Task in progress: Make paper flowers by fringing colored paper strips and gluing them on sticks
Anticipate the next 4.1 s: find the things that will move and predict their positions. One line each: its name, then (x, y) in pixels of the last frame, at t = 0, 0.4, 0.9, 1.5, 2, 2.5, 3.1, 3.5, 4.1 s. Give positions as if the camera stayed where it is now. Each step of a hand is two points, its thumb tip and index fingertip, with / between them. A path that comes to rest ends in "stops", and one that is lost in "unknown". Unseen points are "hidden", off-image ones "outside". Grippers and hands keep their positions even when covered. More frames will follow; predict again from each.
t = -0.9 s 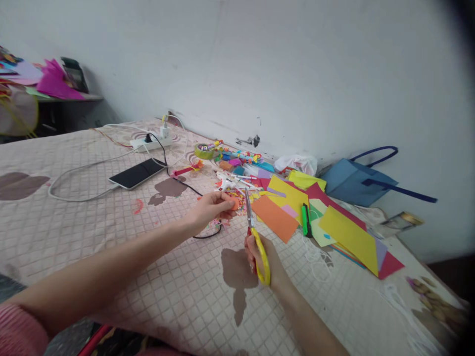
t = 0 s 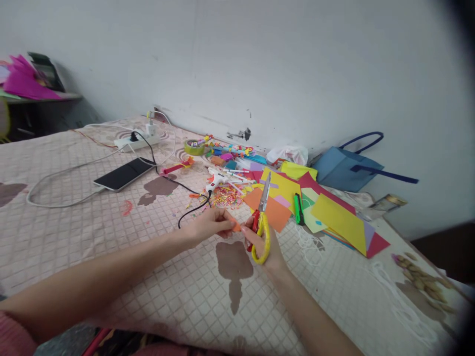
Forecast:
scissors with yellow and red handles: (261, 218) (245, 227) (242, 230) stops
orange paper flower cutout: (236, 226) (226, 198) (221, 192) (220, 193) (221, 192) (221, 191) (221, 192) (222, 192) (217, 192)
left hand: (241, 224)/(233, 227) (228, 196)/(222, 199) (223, 189)/(219, 191) (223, 190)/(220, 193) (227, 195)/(225, 198) (224, 192)/(223, 196) (224, 193)/(223, 197) (222, 190)/(221, 196) (219, 186)/(217, 192)
right hand: (241, 226)/(248, 227) (238, 228)/(242, 241) (232, 236)/(241, 243) stops

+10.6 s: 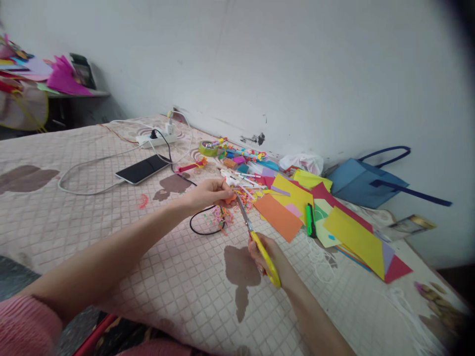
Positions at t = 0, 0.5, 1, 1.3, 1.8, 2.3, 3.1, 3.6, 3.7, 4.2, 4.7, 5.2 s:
scissors with yellow and red handles: (255, 237) (254, 238) (254, 237) (254, 237) (258, 233) (265, 229) (273, 228) (273, 231) (272, 232) (268, 234) (270, 234) (274, 229)
orange paper flower cutout: (232, 197) (231, 197) (231, 198) (231, 198) (232, 199) (242, 212) (250, 224) (251, 232) (250, 230) (248, 234) (249, 233) (247, 225)
left hand: (237, 196)/(231, 197) (237, 196)/(231, 196) (236, 196)/(230, 197) (236, 196)/(230, 197) (239, 198)/(233, 201) (245, 212)/(240, 211) (252, 224)/(243, 223) (255, 233)/(247, 233) (256, 233)/(248, 233) (255, 231)/(246, 234) (253, 231)/(247, 230) (249, 229)/(246, 222)
right hand: (244, 241)/(252, 251) (244, 244)/(251, 251) (245, 243)/(252, 252) (244, 243)/(251, 251) (255, 232)/(255, 247) (261, 226)/(256, 242) (258, 231)/(256, 232) (254, 232)/(254, 239) (253, 234)/(255, 240) (252, 235)/(252, 240) (249, 235)/(253, 240) (257, 228)/(257, 236)

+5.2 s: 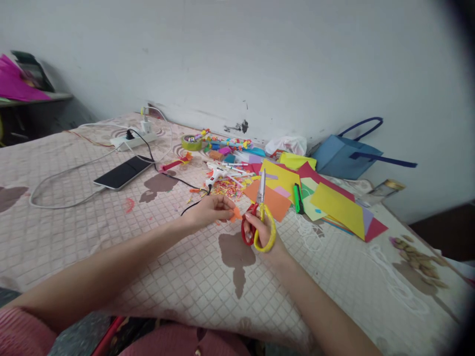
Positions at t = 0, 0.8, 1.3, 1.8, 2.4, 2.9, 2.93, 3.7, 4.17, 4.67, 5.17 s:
scissors with yellow and red handles: (260, 212) (264, 209) (258, 208) (243, 201) stops
orange paper flower cutout: (236, 213) (191, 171) (194, 189) (189, 183) (180, 175) (178, 186) (178, 185) (179, 181) (182, 184) (180, 181) (181, 189)
orange paper flower cutout: hidden hidden hidden hidden (183, 193) (187, 187) (187, 185) (188, 181) (190, 183) (190, 189) (187, 183)
left hand: (238, 216)/(234, 210) (195, 172)/(192, 174) (192, 188)/(193, 191) (189, 182)/(187, 185) (182, 173)/(178, 177) (178, 184)/(178, 182) (178, 184)/(178, 182) (182, 182)/(185, 181) (183, 180)/(185, 184) (178, 183)/(185, 176) (182, 183)/(186, 178)
right hand: (245, 213)/(247, 221) (267, 213)/(273, 210) (260, 207)/(262, 207) (197, 183)/(198, 183) (194, 185)/(192, 184) (191, 190)/(189, 191) (192, 188)/(189, 190) (187, 182)/(193, 182) (189, 178)/(191, 183) (191, 187)/(190, 185) (184, 182)/(186, 186)

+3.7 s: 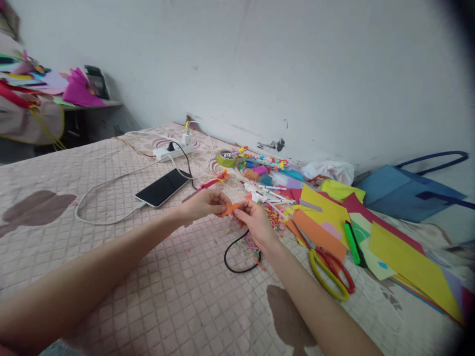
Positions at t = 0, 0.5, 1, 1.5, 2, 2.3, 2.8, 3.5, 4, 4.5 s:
white hot glue gun: (257, 197) (257, 197) (257, 197) (257, 197) (253, 197) (252, 192) (257, 190) (266, 186) stops
orange paper flower cutout: (226, 209) (227, 212) (225, 207) (227, 218) (216, 225) (214, 226) (214, 226) (220, 221) (216, 226) (215, 214)
orange paper flower cutout: (234, 209) (235, 211) (233, 217) (232, 211) (227, 224) stops
left hand: (230, 211)/(232, 209) (230, 208)/(230, 212) (224, 210)/(230, 201) (230, 212)/(232, 205) (215, 222)/(218, 225) (216, 206)/(216, 208) (209, 187)/(211, 188) (224, 221)/(224, 220) (215, 229)/(216, 223) (217, 214)/(216, 214)
right hand: (234, 210)/(238, 210) (237, 206)/(236, 211) (236, 215)/(233, 213) (231, 210)/(232, 215) (252, 201)/(257, 204) (248, 200)/(256, 195) unknown

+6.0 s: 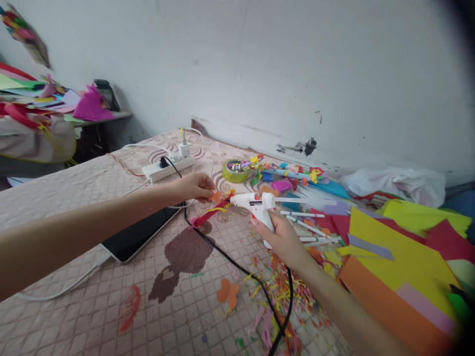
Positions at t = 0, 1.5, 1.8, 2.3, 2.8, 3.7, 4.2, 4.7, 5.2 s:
white hot glue gun: (258, 207) (252, 206) (252, 207) (253, 205) (256, 211) (264, 211) (277, 214) (283, 221) (295, 243)
orange paper flower cutout: (216, 198) (218, 195) (220, 195) (221, 194) (223, 197) (224, 201) stops
orange paper flower cutout: (228, 294) (228, 294) (228, 294) (228, 294) (228, 294) (228, 294) (228, 294) (230, 293) (218, 250)
right hand: (254, 221)/(258, 229) (250, 219)/(248, 223) (250, 219)/(249, 225) (250, 219)/(248, 223) (254, 225)/(253, 230) (261, 226)/(260, 231) (272, 229)/(278, 247) (279, 237)/(283, 255) (293, 266)/(300, 289)

